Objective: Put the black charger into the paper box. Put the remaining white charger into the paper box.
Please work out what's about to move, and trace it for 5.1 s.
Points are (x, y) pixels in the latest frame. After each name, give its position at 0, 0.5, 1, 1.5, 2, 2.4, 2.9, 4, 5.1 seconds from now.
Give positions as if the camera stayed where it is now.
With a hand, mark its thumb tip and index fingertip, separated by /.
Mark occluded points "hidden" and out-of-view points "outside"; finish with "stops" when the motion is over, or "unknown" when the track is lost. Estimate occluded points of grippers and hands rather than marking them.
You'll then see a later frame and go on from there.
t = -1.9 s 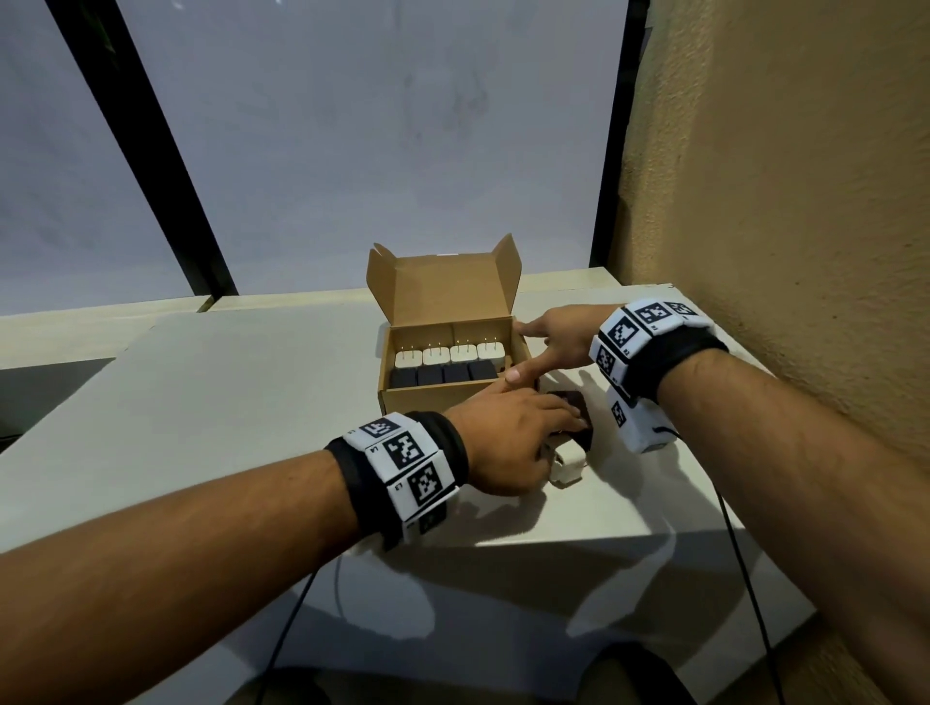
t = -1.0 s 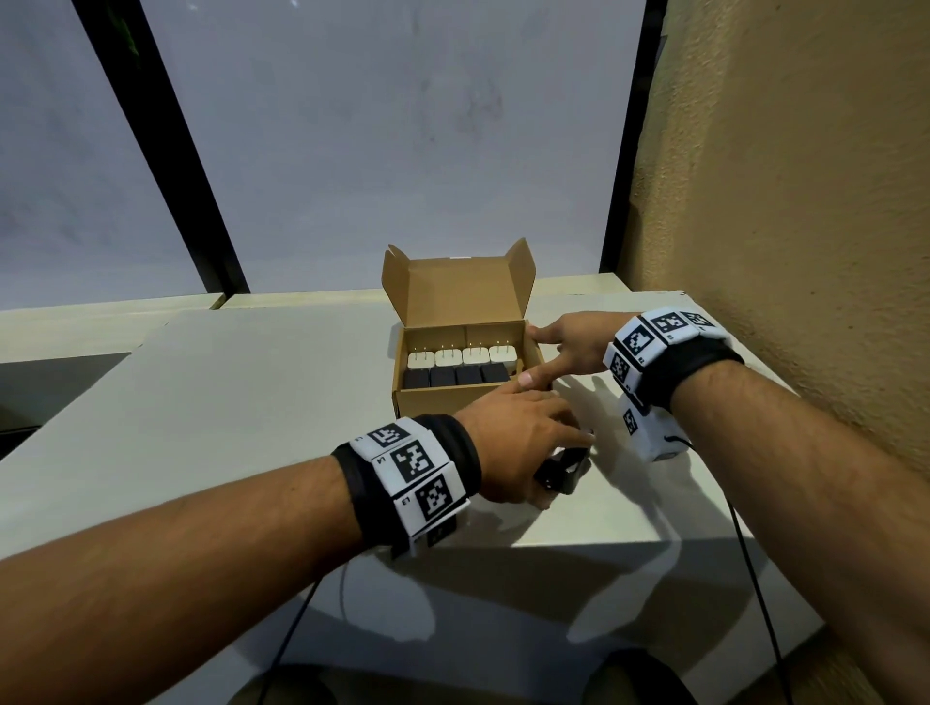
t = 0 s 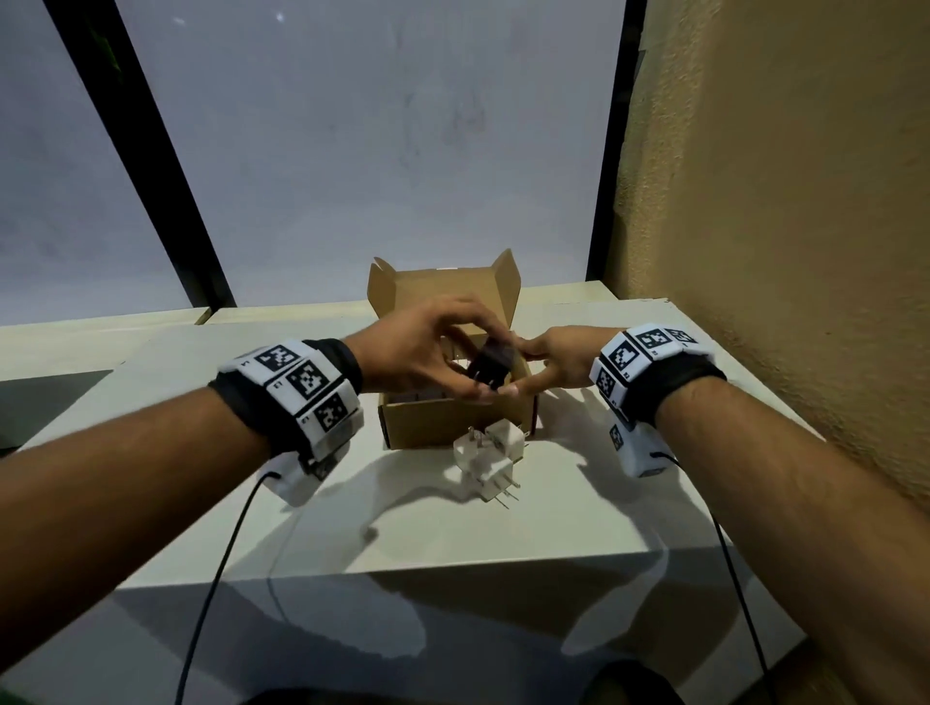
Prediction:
black charger: (490, 366) (484, 333) (502, 341) (510, 374) stops
white plug adapter: (491, 475) (491, 475) (491, 475) (491, 475) (491, 475) (491, 475) (491, 475) (492, 492) (415, 352)
left hand: (490, 398)/(510, 345) (485, 366)/(483, 301) (520, 324)/(496, 318) (522, 352)/(501, 348) (518, 350)/(509, 338) (517, 359)/(503, 363) (509, 375)/(504, 375) (478, 507)/(517, 468) (427, 365)/(433, 336)

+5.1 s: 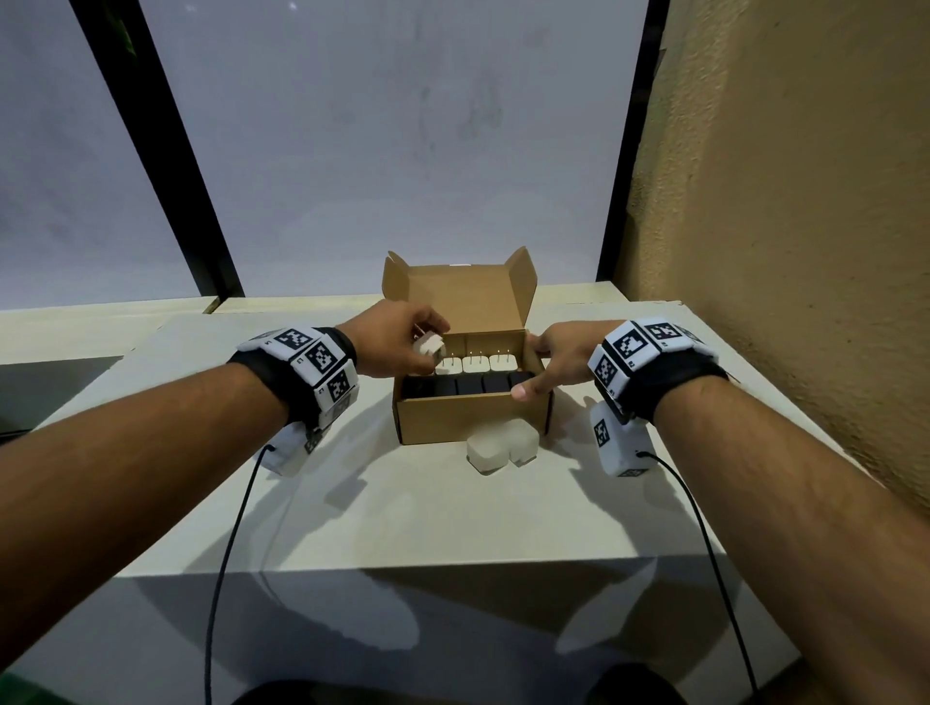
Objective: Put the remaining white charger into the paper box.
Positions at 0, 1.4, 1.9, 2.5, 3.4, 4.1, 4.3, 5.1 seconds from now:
white plug adapter: (487, 451) (487, 451) (487, 451) (487, 451) (481, 402) (446, 336) (449, 339) (450, 359)
left hand: (441, 361)/(447, 333) (434, 361)/(428, 341) (427, 359)/(410, 348) (496, 424)/(505, 402) (500, 422)/(511, 407) (449, 336)/(458, 308) (450, 343)/(459, 318) (444, 354)/(451, 340)

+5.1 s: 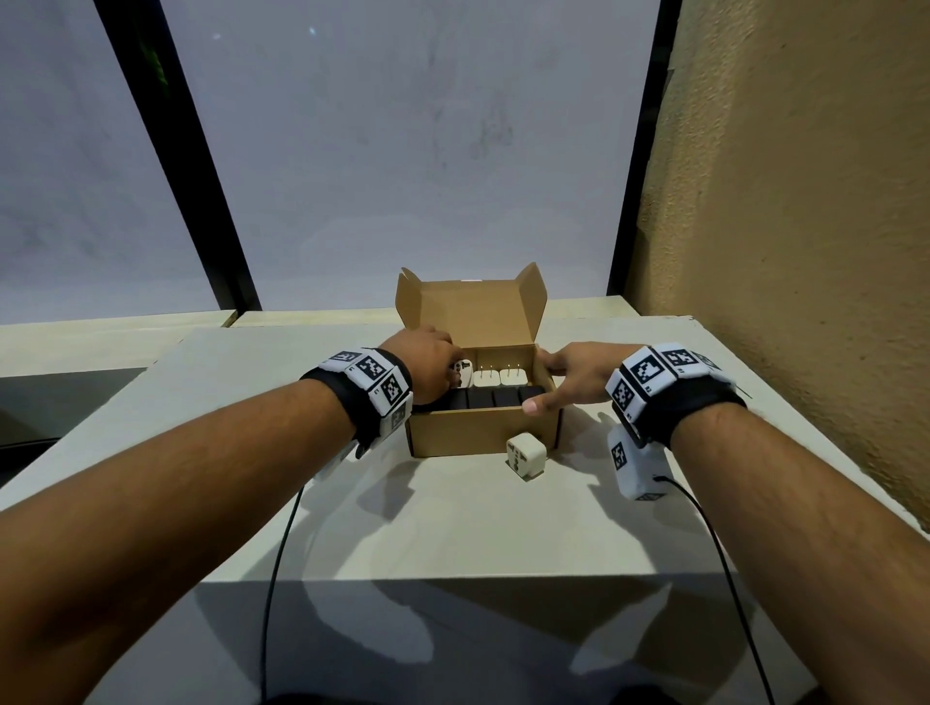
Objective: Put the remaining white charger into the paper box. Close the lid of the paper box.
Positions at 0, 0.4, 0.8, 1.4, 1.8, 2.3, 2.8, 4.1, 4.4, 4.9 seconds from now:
white plug adapter: (526, 455) (526, 455) (529, 457) (524, 479) (496, 363) (496, 365) (491, 372) stops
brown cardboard box with lid: (480, 395) (480, 395) (480, 395) (480, 395) (480, 395) (480, 395) (480, 395) (473, 385) (469, 378) (463, 387)
left hand: (455, 369)/(462, 355) (493, 374)/(498, 360) (537, 464)/(549, 440) (526, 482)/(540, 456) (504, 369)/(511, 348) (499, 363)/(505, 340) (490, 367)/(493, 353) (402, 287)/(417, 305) (380, 292)/(398, 302) (392, 350)/(414, 346)
right hand: (517, 403)/(546, 362) (518, 404)/(541, 368) (524, 407)/(538, 379) (519, 404)/(538, 368) (520, 404)/(537, 371) (520, 401)/(539, 358) (521, 402)/(543, 349) (524, 323)/(526, 315) (569, 327)/(531, 306) (577, 360)/(542, 350)

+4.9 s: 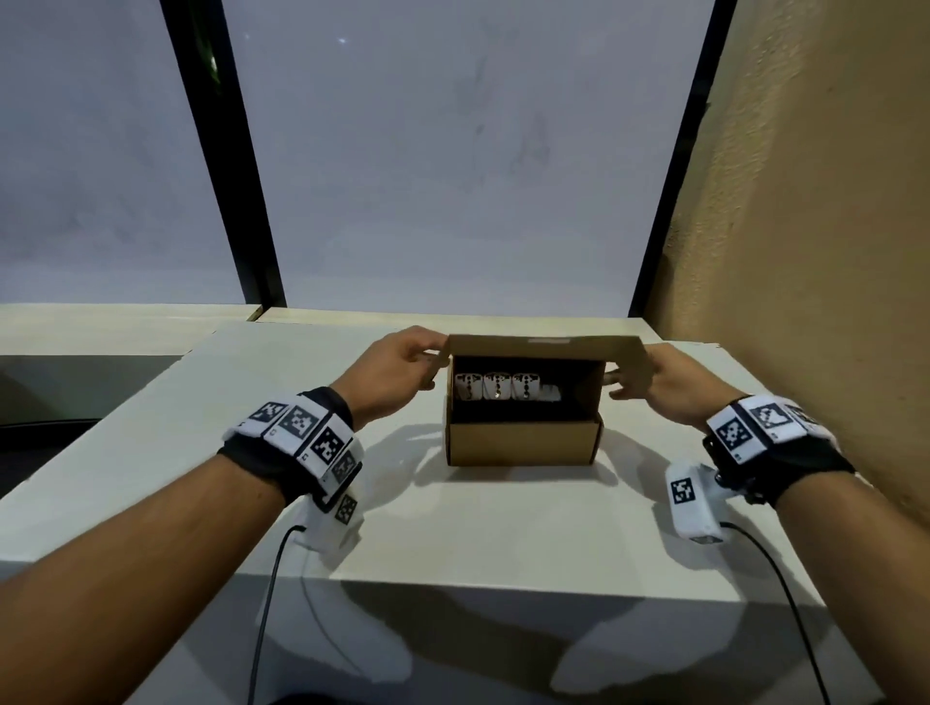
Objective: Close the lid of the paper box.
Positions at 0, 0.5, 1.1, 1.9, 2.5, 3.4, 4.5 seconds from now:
brown cardboard box with lid: (523, 400) (523, 418) (521, 431) (520, 442) (522, 441) (522, 438) (522, 417)
left hand: (440, 357)/(463, 355) (412, 394)/(467, 398) (422, 426)/(464, 414) (460, 443)/(448, 477) (455, 445)/(447, 483) (461, 471)/(450, 393) (459, 458)/(459, 409)
right hand: (618, 380)/(586, 368) (621, 389)/(584, 396) (590, 417)/(582, 420) (585, 437)/(592, 426) (593, 442)/(601, 420) (581, 460)/(602, 403) (580, 463)/(570, 405)

